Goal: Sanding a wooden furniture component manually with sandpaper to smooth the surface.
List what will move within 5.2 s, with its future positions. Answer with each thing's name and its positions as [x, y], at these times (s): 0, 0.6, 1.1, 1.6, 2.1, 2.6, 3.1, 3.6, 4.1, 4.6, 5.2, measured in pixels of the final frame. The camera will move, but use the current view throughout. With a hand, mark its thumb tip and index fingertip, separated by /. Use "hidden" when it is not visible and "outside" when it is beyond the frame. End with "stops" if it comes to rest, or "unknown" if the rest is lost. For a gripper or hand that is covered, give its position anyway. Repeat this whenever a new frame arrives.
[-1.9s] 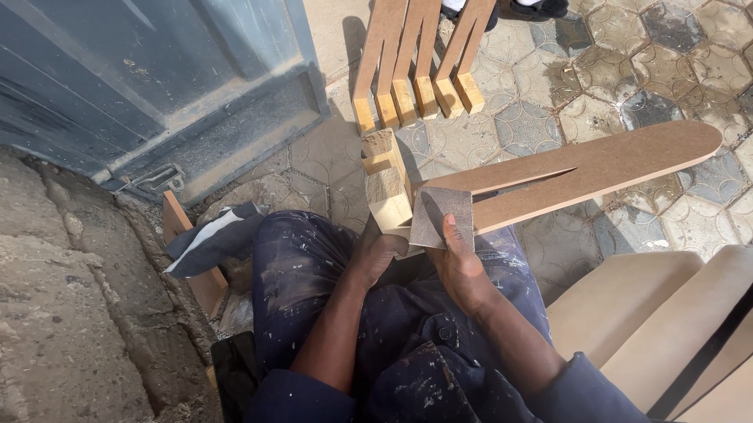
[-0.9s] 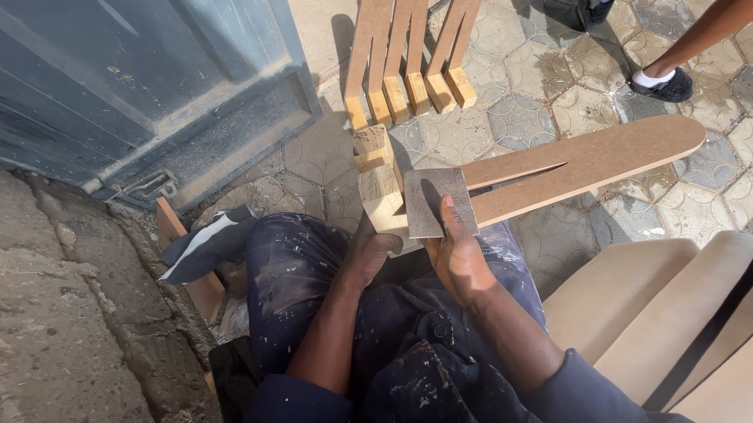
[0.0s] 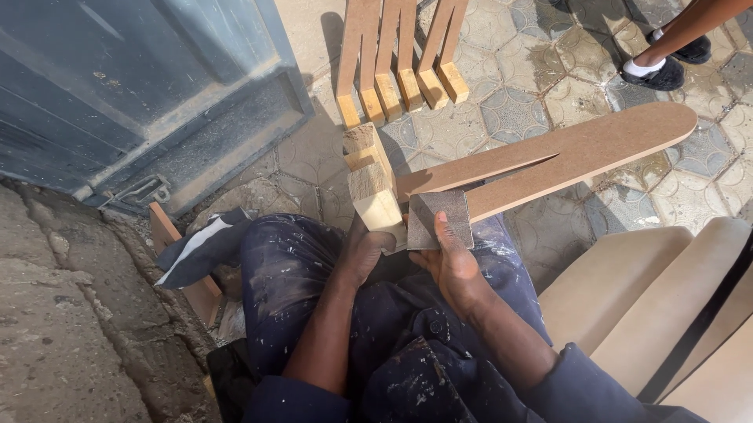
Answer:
folded sandpaper: [439, 221] [447, 220] [430, 225] [419, 233] [423, 230] [418, 239] [421, 232] [418, 238] [420, 236] [419, 236] [416, 227]
right hand: [440, 213]/[418, 212] [434, 235]/[436, 231] [420, 238]/[412, 262] [418, 245]/[412, 258] [420, 247]/[412, 266] [417, 249]/[411, 267] [419, 247]/[413, 265] [415, 250]/[413, 267] [417, 245]/[412, 264] [415, 249]/[411, 264] [414, 239]/[411, 252]

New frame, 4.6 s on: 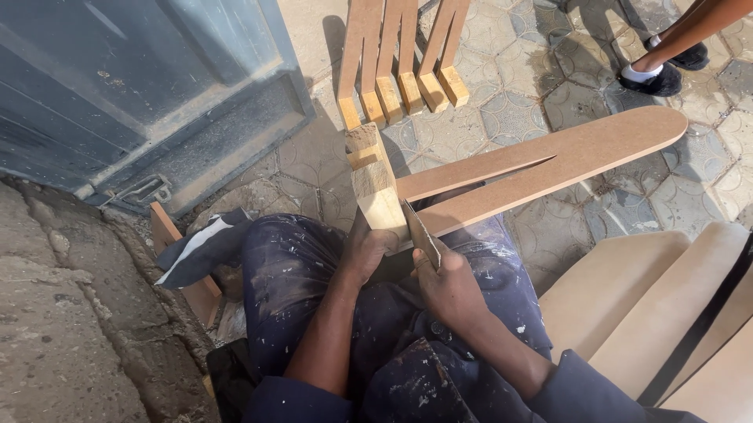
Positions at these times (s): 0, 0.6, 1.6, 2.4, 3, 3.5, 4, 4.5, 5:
folded sandpaper: [421, 234] [418, 226] [421, 229] [462, 203] [434, 214] [432, 202] [445, 220] [444, 218] [441, 214]
right hand: [418, 247]/[414, 262] [416, 237]/[413, 250] [420, 241]/[412, 261] [450, 216]/[447, 219] [428, 218]/[412, 214] [428, 195]/[402, 191] [437, 209]/[430, 208] [442, 203]/[423, 206] [433, 198]/[415, 204]

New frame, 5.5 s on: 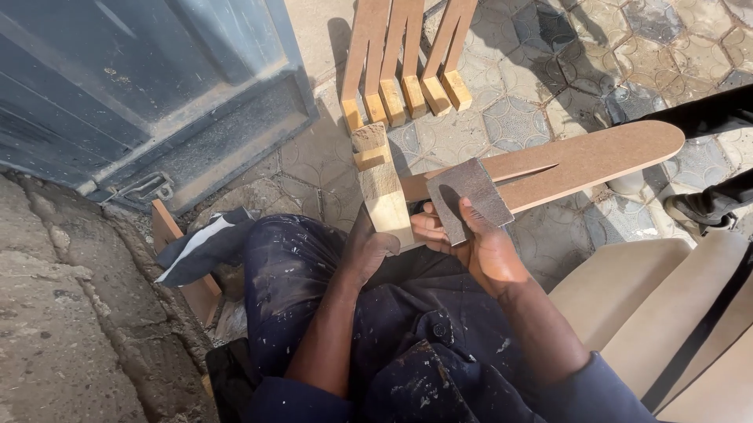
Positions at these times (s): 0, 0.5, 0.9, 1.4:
folded sandpaper: [467, 201] [478, 192] [487, 203] [491, 206]
right hand: [469, 197]/[435, 198] [458, 217]/[460, 202] [512, 226]/[489, 183] [508, 212]/[484, 192]

